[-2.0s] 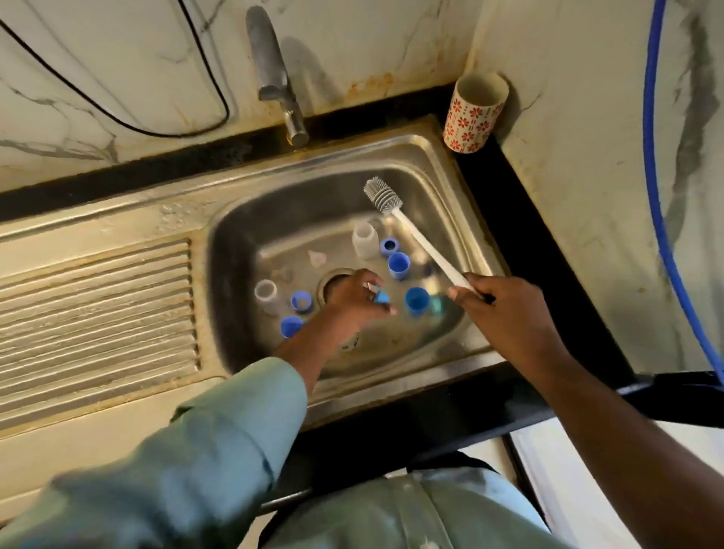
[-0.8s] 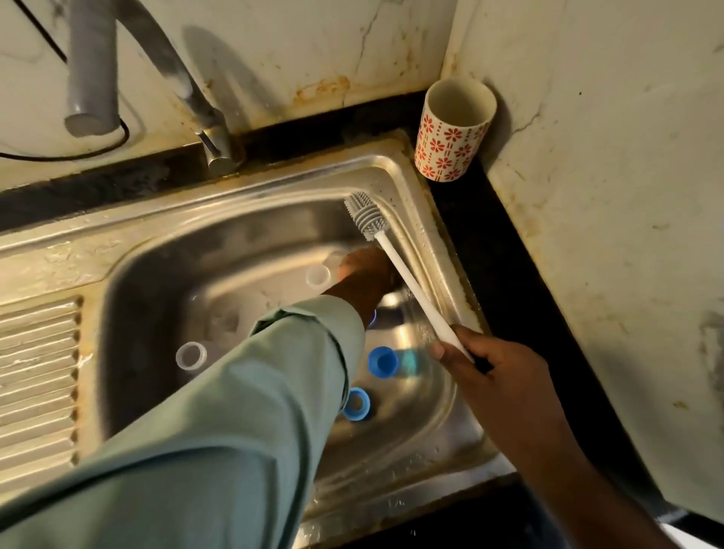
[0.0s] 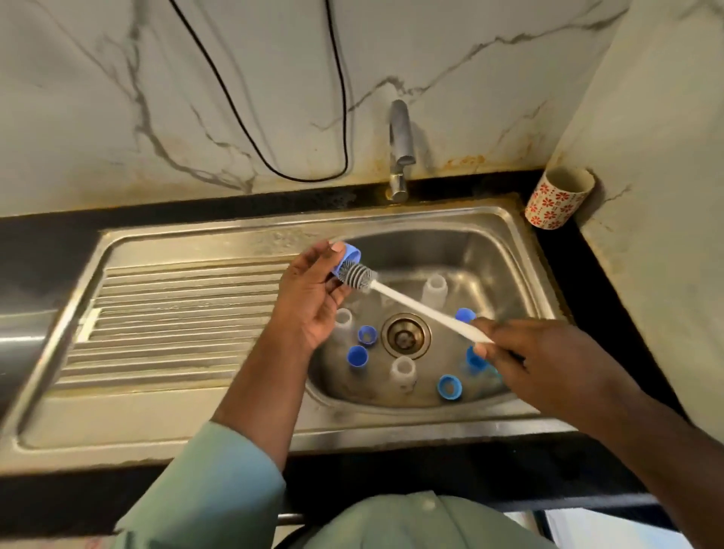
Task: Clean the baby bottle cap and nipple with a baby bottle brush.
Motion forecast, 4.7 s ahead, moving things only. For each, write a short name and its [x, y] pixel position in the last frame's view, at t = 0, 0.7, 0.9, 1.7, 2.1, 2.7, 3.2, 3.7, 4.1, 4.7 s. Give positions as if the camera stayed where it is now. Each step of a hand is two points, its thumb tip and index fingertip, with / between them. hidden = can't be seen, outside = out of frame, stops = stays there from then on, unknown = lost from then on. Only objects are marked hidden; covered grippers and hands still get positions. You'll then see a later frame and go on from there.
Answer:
white and grey bottle brush: [436, 315] [418, 321] [420, 326] [420, 321] [417, 311] [392, 311] [396, 306] [402, 303] [400, 311] [405, 313]
blue bottle screw cap ring: [346, 258] [318, 275] [322, 280] [315, 261] [311, 254] [305, 263] [310, 247] [346, 258] [312, 245] [327, 252]
left hand: [342, 244]/[338, 241] [315, 262]/[307, 258] [319, 265]/[315, 261] [311, 248]/[311, 247] [306, 244]/[302, 240] [307, 258]/[294, 231] [318, 236]/[306, 230] [350, 240]/[340, 236] [321, 222]/[326, 229] [331, 229]/[344, 236]
right hand: [477, 332]/[459, 308] [453, 350]/[438, 349] [458, 352]/[450, 363] [445, 342]/[445, 366] [440, 332]/[443, 358] [418, 339]/[410, 348] [415, 329]/[412, 358] [411, 322]/[410, 345] [408, 325]/[406, 342] [405, 329]/[408, 346]

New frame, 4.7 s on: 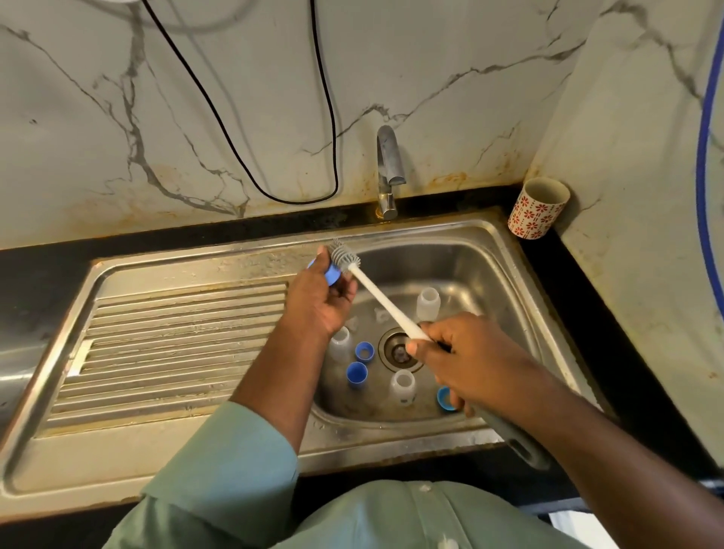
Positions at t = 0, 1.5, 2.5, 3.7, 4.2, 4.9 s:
white and grey bottle brush: [407, 324] [405, 334] [407, 333] [391, 331] [407, 327] [409, 318]
blue bottle screw cap ring: [326, 271] [310, 264] [322, 268] [318, 267] [323, 263] [324, 260]
left hand: [329, 248]/[341, 254] [315, 243]/[327, 246] [307, 248]/[329, 254] [305, 251]/[320, 259] [315, 252]/[332, 257] [305, 247]/[329, 250]
right hand: [408, 339]/[412, 356] [409, 348]/[410, 363] [410, 349]/[408, 364] [398, 347]/[391, 363] [417, 344]/[410, 359] [419, 334]/[414, 352]

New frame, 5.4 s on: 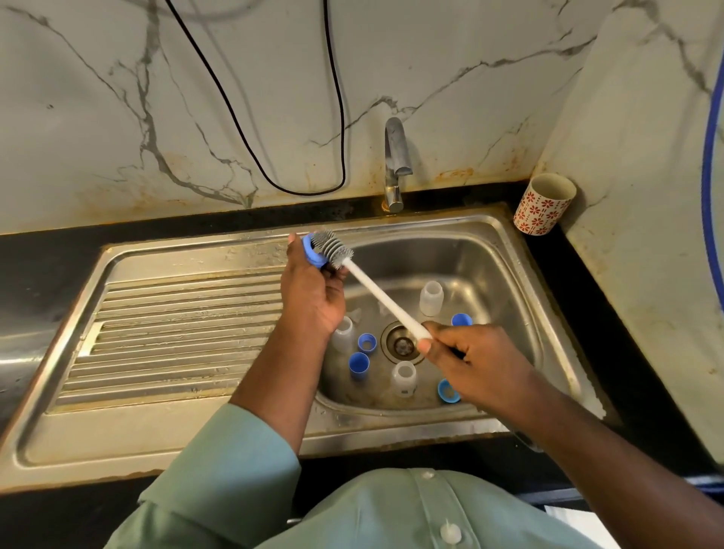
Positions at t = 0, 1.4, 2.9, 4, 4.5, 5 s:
white and grey bottle brush: [409, 323] [399, 312] [502, 289] [468, 310] [436, 336] [404, 318]
blue bottle screw cap ring: [313, 251] [314, 264] hidden [451, 300] stops
clear bottle nipple: [385, 307] [385, 307] [385, 307] [379, 273] [338, 270] [306, 272]
left hand: [301, 234]/[325, 237] [306, 242]/[336, 246] [463, 295]/[465, 282] [375, 262]/[389, 271] [329, 258]/[343, 258] [296, 258]/[312, 259]
right hand: [422, 340]/[420, 355] [416, 324]/[427, 349] [512, 308]/[508, 320] [491, 339]/[487, 318] [451, 336]/[443, 344] [421, 337]/[421, 331]

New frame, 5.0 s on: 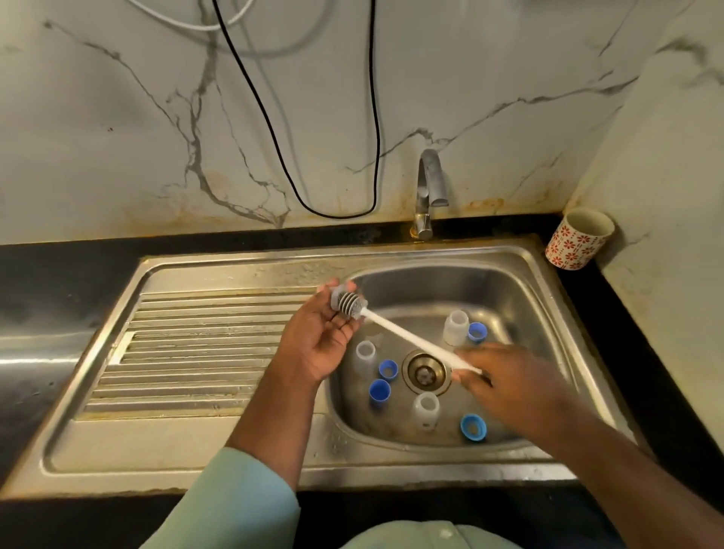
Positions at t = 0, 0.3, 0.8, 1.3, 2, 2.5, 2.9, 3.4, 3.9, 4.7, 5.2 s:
white and grey bottle brush: [436, 351] [434, 370] [432, 335] [435, 344] [437, 335] [436, 321] [438, 319] [435, 333] [422, 338] stops
clear bottle nipple: [337, 297] [333, 294] [322, 280] [324, 273] [320, 269] [315, 264] [321, 266] [302, 272] [302, 264] [318, 268] [313, 277]
left hand: [328, 282]/[343, 284] [332, 268]/[343, 276] [322, 248]/[329, 264] [330, 239]/[331, 251] [321, 235]/[327, 249] [314, 233]/[318, 243] [326, 233]/[327, 246] [297, 260]/[310, 242] [313, 253]/[333, 240] [317, 252]/[342, 240] [310, 260]/[336, 243]
right hand: [454, 372]/[452, 365] [445, 367]/[435, 388] [457, 346]/[467, 365] [458, 351]/[457, 373] [462, 355]/[459, 359] [458, 343]/[465, 325] [460, 341]/[463, 340] [460, 356]/[464, 332] [438, 354]/[430, 336] [443, 352]/[443, 359] [448, 359]/[445, 360]

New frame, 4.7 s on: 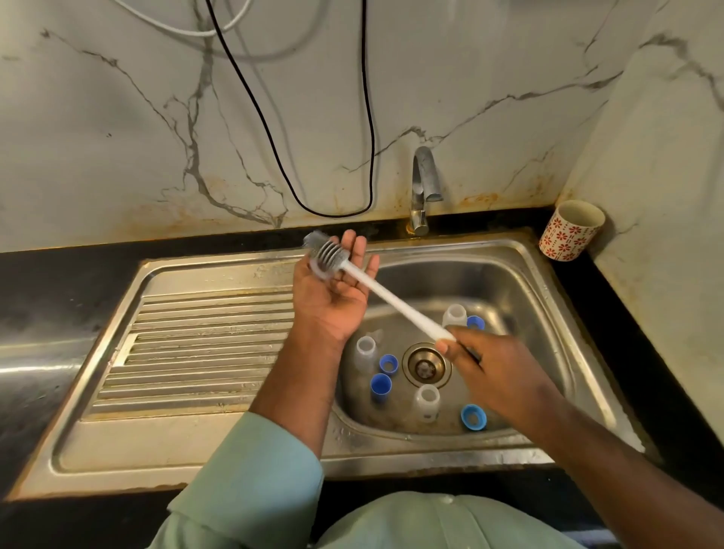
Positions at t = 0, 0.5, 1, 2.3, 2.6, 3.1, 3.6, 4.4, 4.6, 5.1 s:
white and grey bottle brush: [424, 324] [424, 328] [420, 334] [418, 342] [425, 340] [423, 341] [416, 357] [428, 342] [425, 342] [432, 341]
clear bottle nipple: [318, 263] [313, 272] [311, 273] [310, 276] [315, 269] [304, 282] [300, 273] [312, 264] [314, 263] [339, 253]
left hand: [316, 248]/[341, 236] [310, 257]/[334, 240] [310, 263]/[335, 244] [320, 264]/[346, 251] [299, 259]/[338, 246] [286, 260]/[320, 262] [306, 264]/[297, 258] [321, 257]/[299, 243] [330, 254]/[304, 244] [339, 252]/[335, 251]
right hand: [441, 341]/[442, 348] [446, 347]/[444, 349] [439, 351]/[439, 362] [437, 360]/[437, 371] [443, 362]/[446, 379] [436, 370]/[419, 363] [430, 366]/[416, 375] [435, 343]/[412, 336] [436, 345]/[416, 349] [441, 345]/[420, 342]

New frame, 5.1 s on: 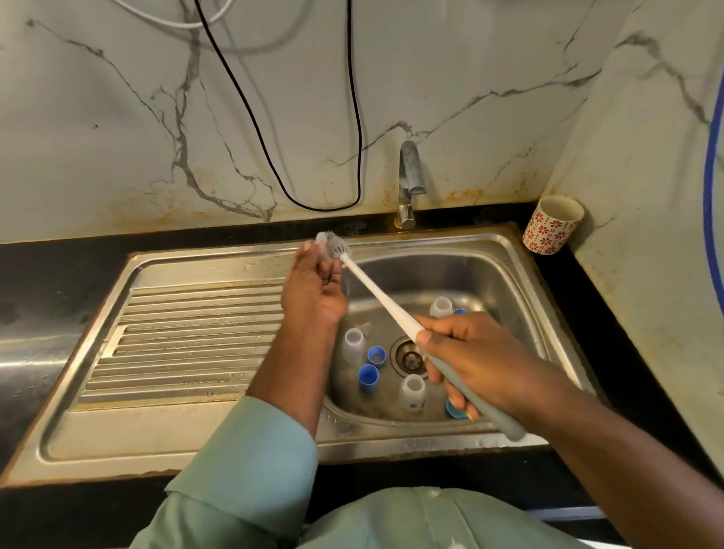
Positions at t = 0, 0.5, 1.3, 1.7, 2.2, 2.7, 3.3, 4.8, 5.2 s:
white and grey bottle brush: [409, 325] [406, 324] [396, 328] [395, 330] [390, 346] [404, 349] [395, 342] [406, 360] [418, 346]
clear bottle nipple: [325, 243] [323, 245] [309, 253] [318, 269] [284, 257] [291, 270] [307, 274] [322, 276] [351, 278]
left hand: [324, 243]/[320, 242] [328, 251]/[323, 252] [307, 261]/[301, 247] [294, 262]/[274, 228] [273, 250]/[267, 237] [284, 266]/[267, 260] [308, 270]/[286, 265] [316, 257]/[322, 250] [344, 261]/[350, 258]
right hand: [418, 329]/[398, 326] [417, 343]/[400, 344] [413, 348]/[399, 353] [404, 343]/[396, 360] [398, 356]/[386, 373] [412, 358]/[393, 358] [406, 357]/[393, 368] [421, 379]/[403, 388] [432, 367]/[419, 364]

